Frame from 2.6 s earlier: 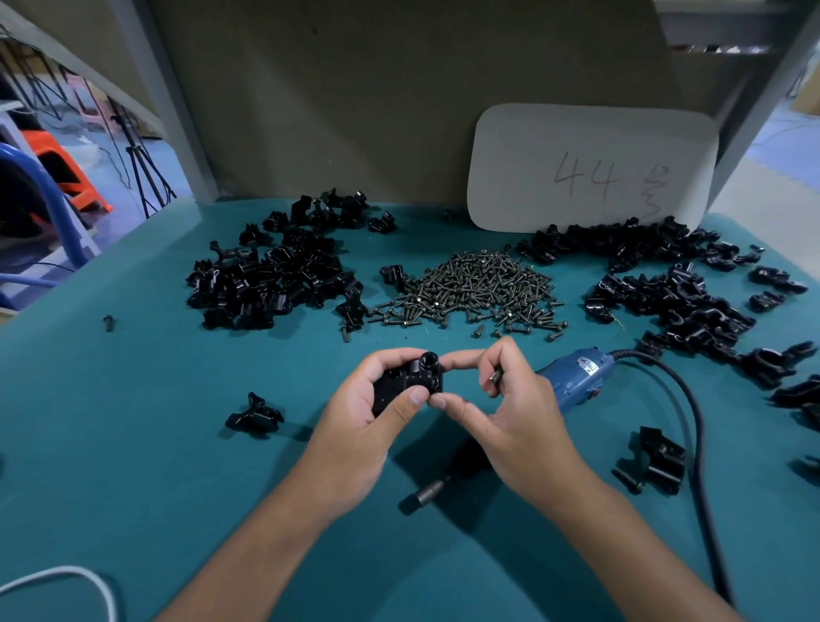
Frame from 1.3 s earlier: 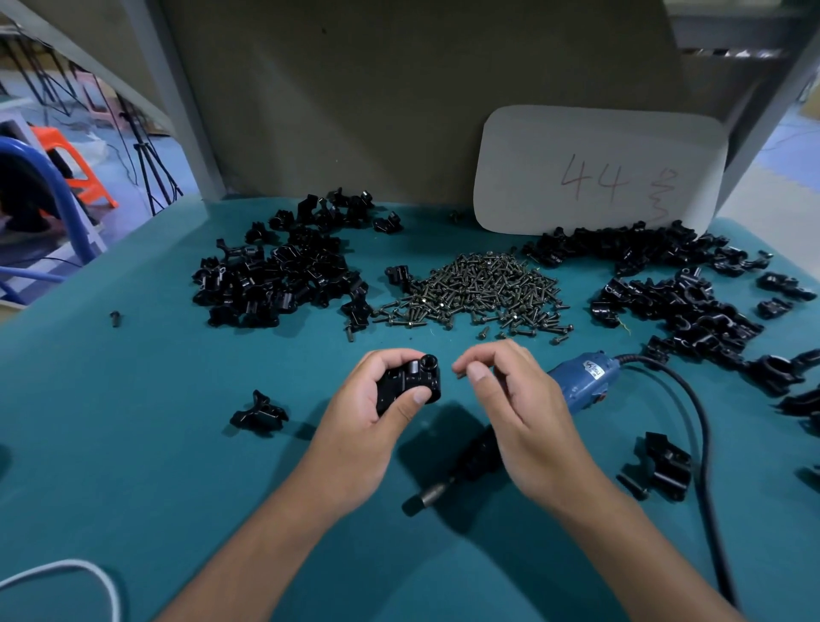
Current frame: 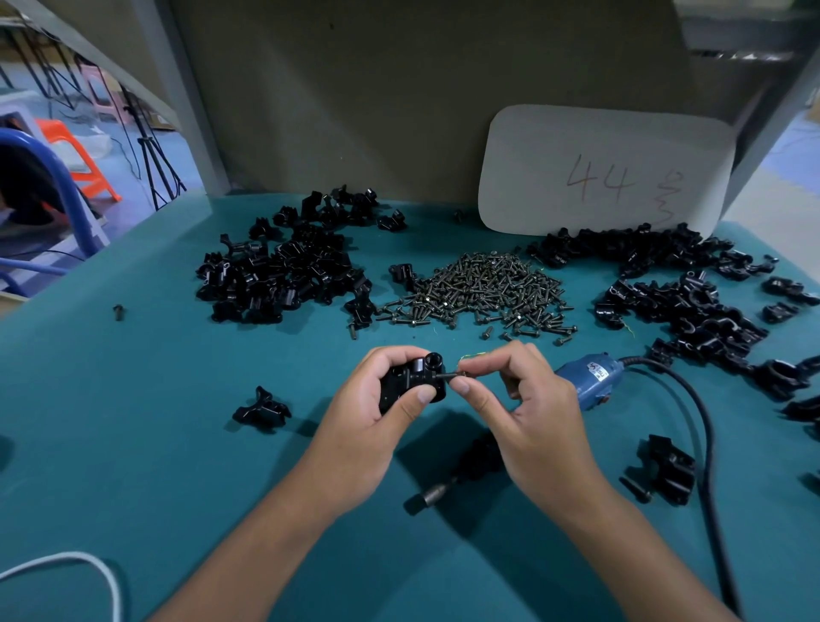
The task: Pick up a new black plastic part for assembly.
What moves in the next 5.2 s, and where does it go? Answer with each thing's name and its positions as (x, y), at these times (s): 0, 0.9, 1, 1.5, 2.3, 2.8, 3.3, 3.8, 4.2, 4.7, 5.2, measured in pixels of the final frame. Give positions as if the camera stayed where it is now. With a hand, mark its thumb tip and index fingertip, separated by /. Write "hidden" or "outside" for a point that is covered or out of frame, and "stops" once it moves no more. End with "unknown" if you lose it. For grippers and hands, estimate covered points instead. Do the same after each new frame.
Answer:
black plastic clamp: (414, 380) (416, 381) (413, 379) (418, 381) (421, 385) (425, 389) (420, 384) (421, 387) (419, 383) (420, 382) (430, 393)
dark metal screw: (450, 376) (450, 381) (446, 380) (448, 380) (451, 381) (454, 388) (448, 384) (448, 386) (448, 381) (450, 379) (469, 372)
left hand: (434, 386)/(434, 356) (439, 387)/(436, 359) (434, 387)/(431, 361) (436, 387)/(434, 361) (442, 391)/(440, 362) (443, 397)/(441, 369) (438, 389)/(436, 361) (438, 392)/(435, 366) (435, 389)/(435, 361) (436, 387)/(436, 354) (450, 403)/(450, 381)
right hand: (460, 375)/(466, 365) (447, 388)/(459, 382) (445, 388)/(452, 379) (454, 376)/(454, 379) (463, 371)/(463, 394) (459, 387)/(470, 411) (451, 392)/(455, 381) (455, 380)/(461, 400) (450, 382)/(452, 383) (449, 384)/(457, 387) (455, 380)/(481, 415)

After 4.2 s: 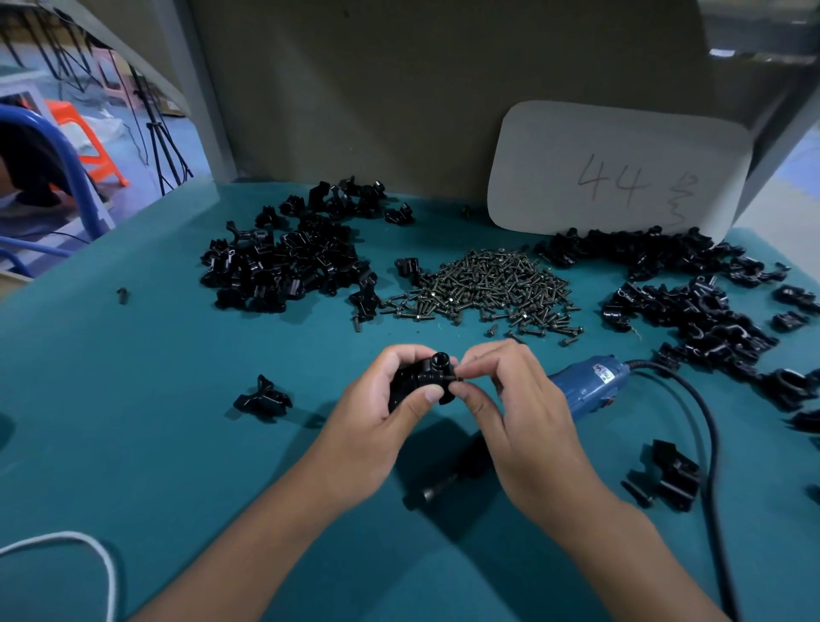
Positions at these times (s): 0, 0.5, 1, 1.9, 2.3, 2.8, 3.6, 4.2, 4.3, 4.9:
dark metal screw: (452, 377) (455, 375) (474, 369) (502, 361) (486, 363) (481, 376) (483, 372) (488, 348) (472, 363) (451, 372)
left hand: (440, 385)/(440, 356) (440, 382)/(441, 350) (454, 400)/(455, 377) (419, 375)/(431, 361) (440, 402)/(430, 362) (444, 403)/(433, 364) (437, 378)/(433, 359) (431, 376)/(431, 356) (435, 382)/(434, 360) (437, 385)/(437, 362)
right hand: (454, 378)/(457, 379) (453, 381)/(461, 383) (460, 377)/(485, 412) (502, 369)/(480, 344) (481, 361)/(469, 345) (431, 389)/(439, 367) (439, 390)/(440, 361) (495, 356)/(491, 334) (489, 357)/(493, 337) (457, 373)/(469, 343)

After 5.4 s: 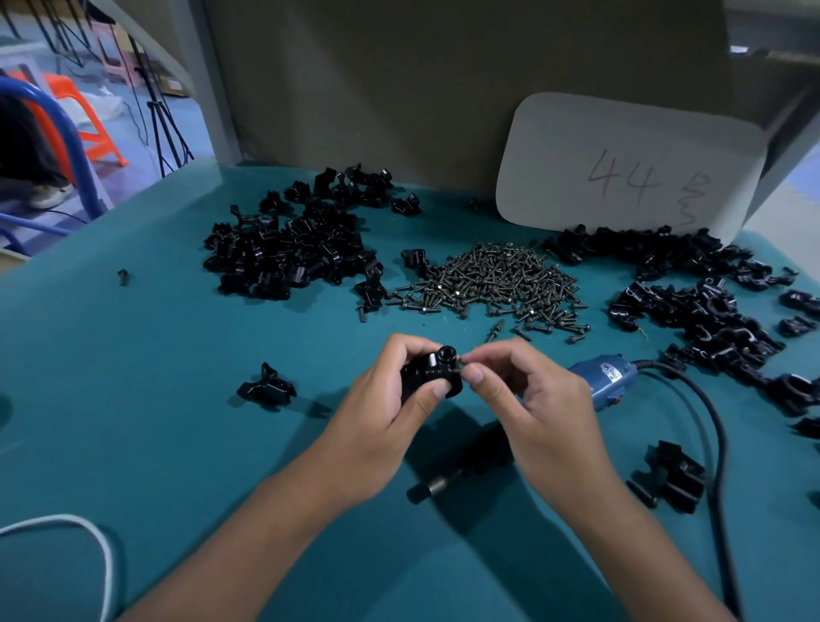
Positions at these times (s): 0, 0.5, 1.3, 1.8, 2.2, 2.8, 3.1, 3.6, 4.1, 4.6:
black plastic clamp: (432, 372) (435, 374) (434, 382) (435, 384) (432, 380) (436, 383) (430, 378) (439, 386) (438, 389) (433, 390)
left hand: (450, 379)/(446, 358) (454, 380)/(449, 361) (452, 384)/(449, 370) (462, 404)/(448, 363) (459, 390)/(446, 356) (455, 391)/(453, 364) (452, 386)/(447, 363) (461, 394)/(454, 374) (460, 396)/(455, 381) (454, 397)/(451, 384)
right hand: (462, 367)/(461, 370) (471, 367)/(463, 382) (466, 374)/(466, 385) (462, 386)/(474, 363) (459, 393)/(464, 371) (464, 363)/(481, 399) (464, 374)/(462, 374) (470, 367)/(485, 403) (464, 381)/(487, 408) (463, 380)/(472, 400)

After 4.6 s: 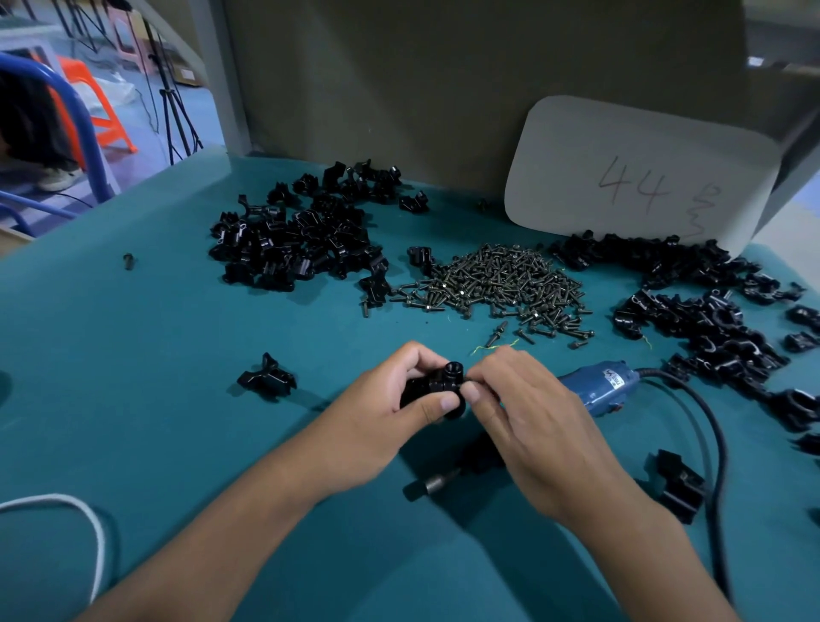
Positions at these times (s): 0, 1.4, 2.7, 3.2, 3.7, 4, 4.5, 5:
black plastic clamp: (434, 387) (453, 355) (434, 373) (423, 365) (414, 366) (407, 361) (409, 359) (419, 361)
dark metal screw: hidden hidden (469, 364) (480, 359) (529, 372) (529, 372) (529, 372) hidden
left hand: (456, 396)/(453, 382) (458, 382)/(460, 342) (453, 374)/(456, 352) (441, 362)/(442, 349) (421, 356)/(429, 341) (432, 360)/(426, 334) (433, 357)/(437, 336) (446, 362)/(443, 334)
right hand: (466, 379)/(473, 400) (462, 373)/(464, 344) (470, 365)/(471, 371) (484, 361)/(495, 348) (524, 303)/(532, 298) (499, 286)/(501, 279) (519, 255)/(517, 259) (463, 379)/(464, 379)

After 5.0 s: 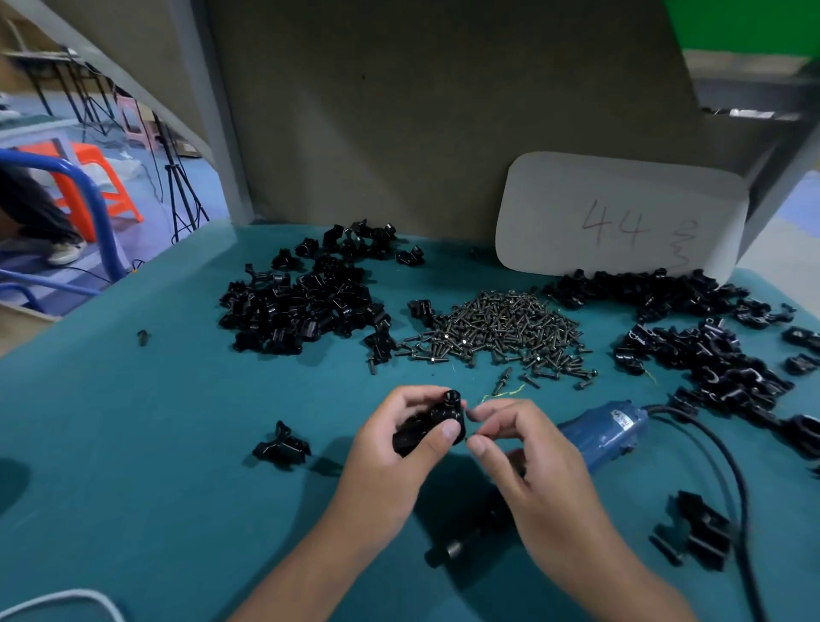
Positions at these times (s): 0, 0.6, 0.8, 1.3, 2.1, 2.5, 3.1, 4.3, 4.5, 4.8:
black plastic clamp: (430, 422) (450, 435) (456, 431) (455, 428) (457, 431) (455, 432) (455, 432) (447, 434) (448, 435) (453, 437)
left hand: (457, 422)/(451, 393) (467, 431)/(471, 401) (468, 429)/(466, 384) (456, 428)/(458, 403) (463, 435)/(462, 405) (464, 437)/(462, 407) (466, 440)/(461, 411) (464, 440)/(455, 417) (466, 437)/(449, 424) (472, 435)/(458, 423)
right hand: (475, 438)/(476, 437) (474, 451)/(466, 433) (484, 447)/(472, 435) (479, 453)/(475, 440) (476, 458)/(478, 441) (475, 459)/(479, 440) (474, 456)/(474, 435) (497, 438)/(503, 425) (496, 436)/(503, 421) (503, 429)/(511, 418)

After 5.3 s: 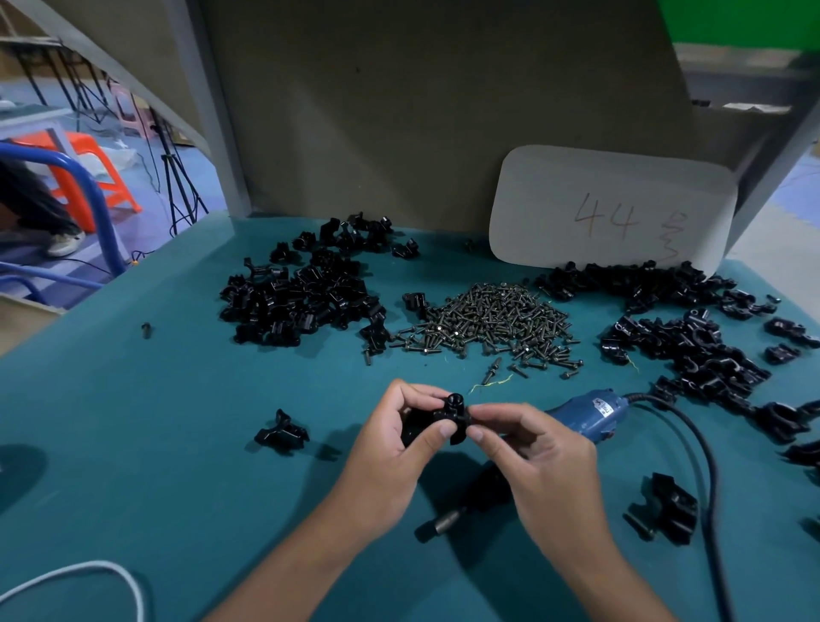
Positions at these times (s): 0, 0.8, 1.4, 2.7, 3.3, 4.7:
black plastic clamp: (437, 419) (445, 429) (439, 424) (448, 433) (448, 430) (425, 411)
dark metal screw: (466, 419) (474, 428) (471, 427) hidden hidden (443, 396)
left hand: (449, 419)/(436, 409) (461, 426)/(449, 416) (454, 425)/(442, 415) (466, 431)/(455, 422) (463, 426)/(450, 415) (444, 428)/(424, 396)
right hand: (468, 431)/(469, 413) (476, 425)/(476, 436) (473, 422)/(478, 430) (485, 416)/(500, 463) (479, 430)/(488, 445) (491, 392)/(489, 390)

